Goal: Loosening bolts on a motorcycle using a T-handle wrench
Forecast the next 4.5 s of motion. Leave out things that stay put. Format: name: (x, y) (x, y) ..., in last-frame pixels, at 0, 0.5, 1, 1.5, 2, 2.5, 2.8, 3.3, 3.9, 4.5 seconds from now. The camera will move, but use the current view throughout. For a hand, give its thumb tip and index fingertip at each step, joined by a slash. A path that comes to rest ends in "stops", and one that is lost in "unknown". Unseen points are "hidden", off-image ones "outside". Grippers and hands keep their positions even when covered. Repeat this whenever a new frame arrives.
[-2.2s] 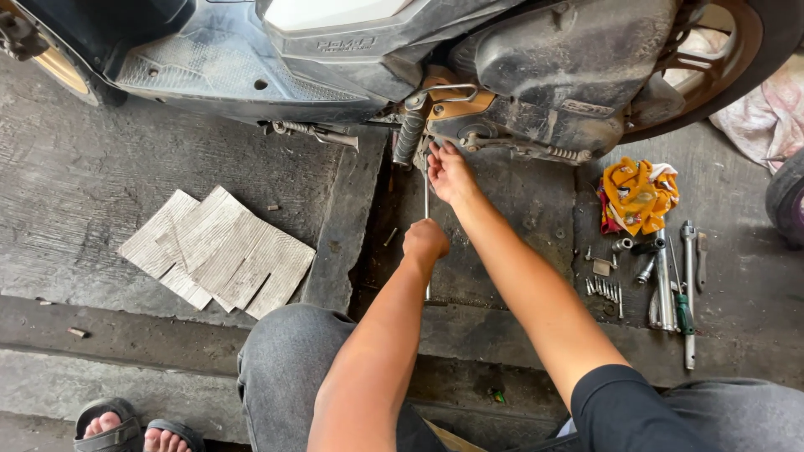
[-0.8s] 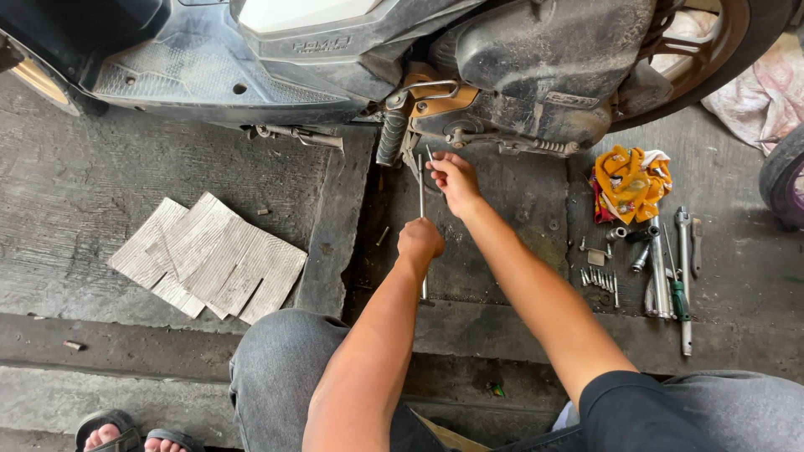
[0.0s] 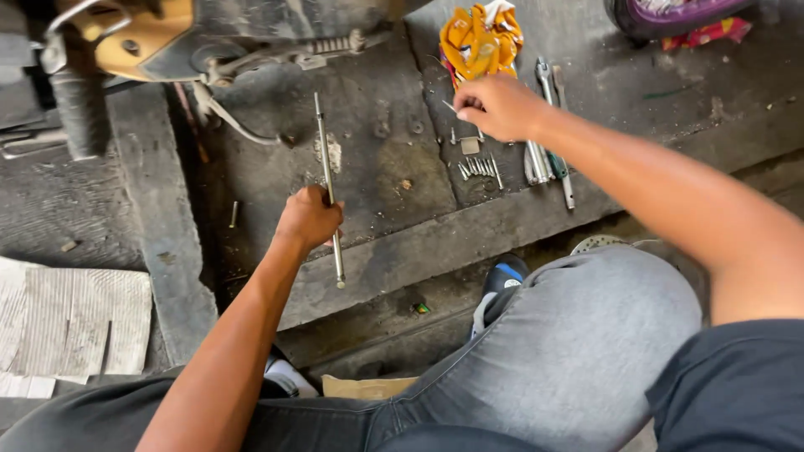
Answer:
steel T-handle wrench: (329, 191) (379, 234) (389, 242) (357, 199) (280, 183) (260, 155) (270, 148) (267, 155) (266, 148) (260, 171)
silver bolt: (450, 107) (463, 173) (458, 170) (462, 173) (467, 177) stops
left hand: (338, 210)/(335, 215) (393, 243)/(383, 245) (402, 253)/(393, 255) (362, 220)/(363, 220) (291, 206)/(282, 199) (285, 166)/(271, 161) (301, 154)/(287, 149) (276, 159)/(284, 169) (280, 148)/(292, 151) (269, 181)/(277, 181)
right hand: (464, 118)/(463, 115) (465, 183)/(466, 181) (461, 184)/(462, 181) (440, 203)/(436, 199) (305, 258)/(316, 257) (264, 230)/(285, 234) (264, 223)/(280, 229) (285, 221)/(302, 235) (273, 194)/(278, 215) (279, 215)/(298, 238)

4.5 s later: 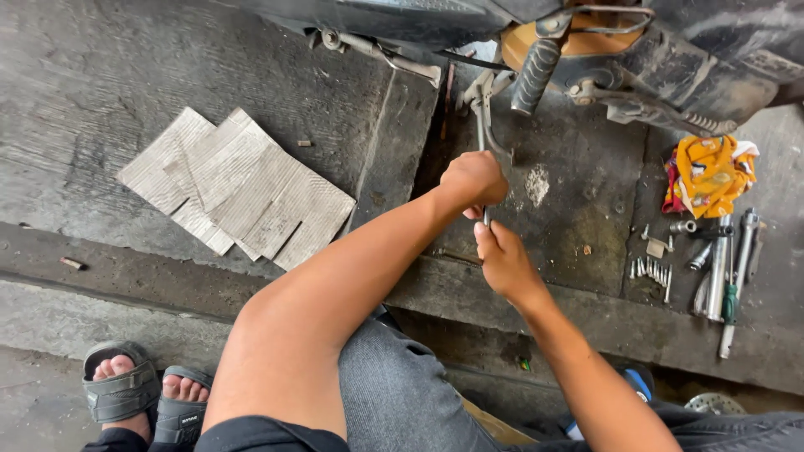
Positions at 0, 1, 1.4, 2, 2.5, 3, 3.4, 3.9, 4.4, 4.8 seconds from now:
ribbed rubber footpeg: (535, 77) (535, 77) (535, 77) (605, 81) (596, 69) stops
left hand: (488, 195)/(481, 195) (506, 237)/(449, 240) (469, 274)/(450, 251) (465, 283)/(443, 262) (455, 285)/(439, 262) (452, 268)/(443, 248) (449, 247)/(443, 257) (450, 249)/(439, 264) (447, 252)/(433, 267) (453, 256)/(437, 265)
right hand: (480, 227)/(479, 253) (452, 226)/(451, 231) (559, 125)/(547, 125) (647, 71)/(636, 101) (648, 81)/(612, 113) (466, 262)/(485, 282) (463, 251)/(494, 281) (463, 255)/(498, 284) (462, 258)/(496, 286) (466, 256)/(500, 291)

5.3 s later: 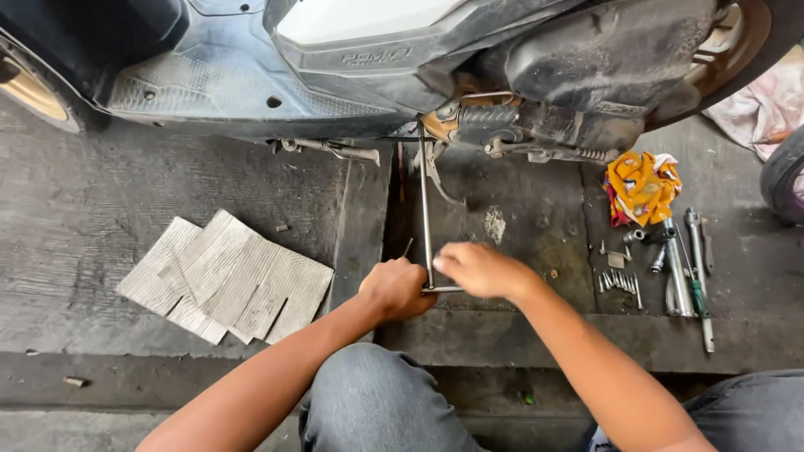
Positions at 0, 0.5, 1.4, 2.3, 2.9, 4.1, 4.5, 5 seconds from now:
steel T-handle wrench: (426, 210) (414, 212) (416, 216) (417, 218) stops
left hand: (432, 303)/(411, 297) (452, 285)/(421, 287) (437, 275)/(431, 289) (421, 221)/(406, 205) (431, 221)/(413, 212) (424, 220)/(411, 207) (421, 217)/(410, 204) (424, 222)/(409, 211)
right hand: (440, 265)/(442, 272) (414, 249)/(408, 247) (412, 254)/(410, 253) (413, 254)/(413, 254) (417, 254)/(412, 251) (420, 257)/(416, 255) (420, 253)/(413, 255) (415, 258)/(410, 260)

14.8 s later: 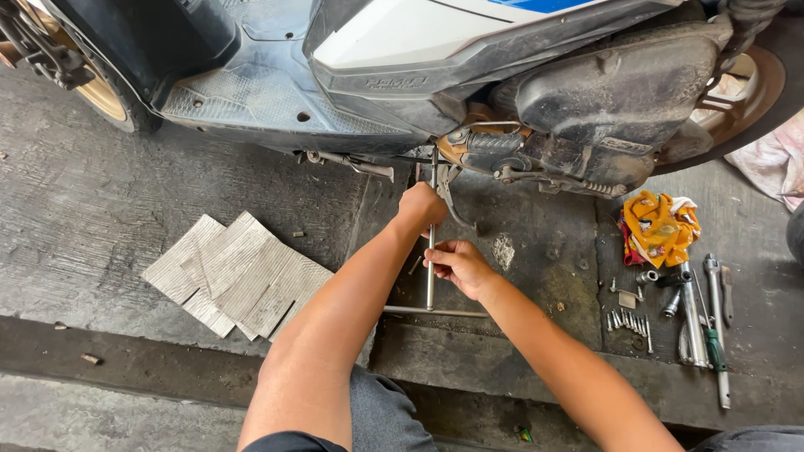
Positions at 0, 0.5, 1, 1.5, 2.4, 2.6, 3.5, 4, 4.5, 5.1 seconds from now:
steel T-handle wrench: (432, 231) (427, 232) (432, 234) (437, 235) (441, 260) (450, 281) (504, 290) (522, 290) (515, 303) (508, 285)
silver bolt: hidden hidden hidden hidden hidden hidden (540, 244) (585, 280) (548, 307) hidden
left hand: (436, 220)/(432, 213) (434, 214)/(422, 193) (435, 187)/(421, 166) (440, 176)/(430, 156) (443, 196)/(438, 180) (455, 228)/(449, 208) (532, 266)/(529, 248) (547, 270)/(542, 261) (535, 276)/(529, 271) (527, 238)/(518, 236)
right hand: (424, 251)/(429, 253) (428, 259)/(417, 252) (425, 250)/(420, 252) (431, 258)/(433, 257) (431, 289)/(440, 286) (443, 316)/(449, 309) (544, 238)/(542, 232) (583, 288)/(585, 285) (550, 310)/(553, 307) (540, 313)/(541, 311)

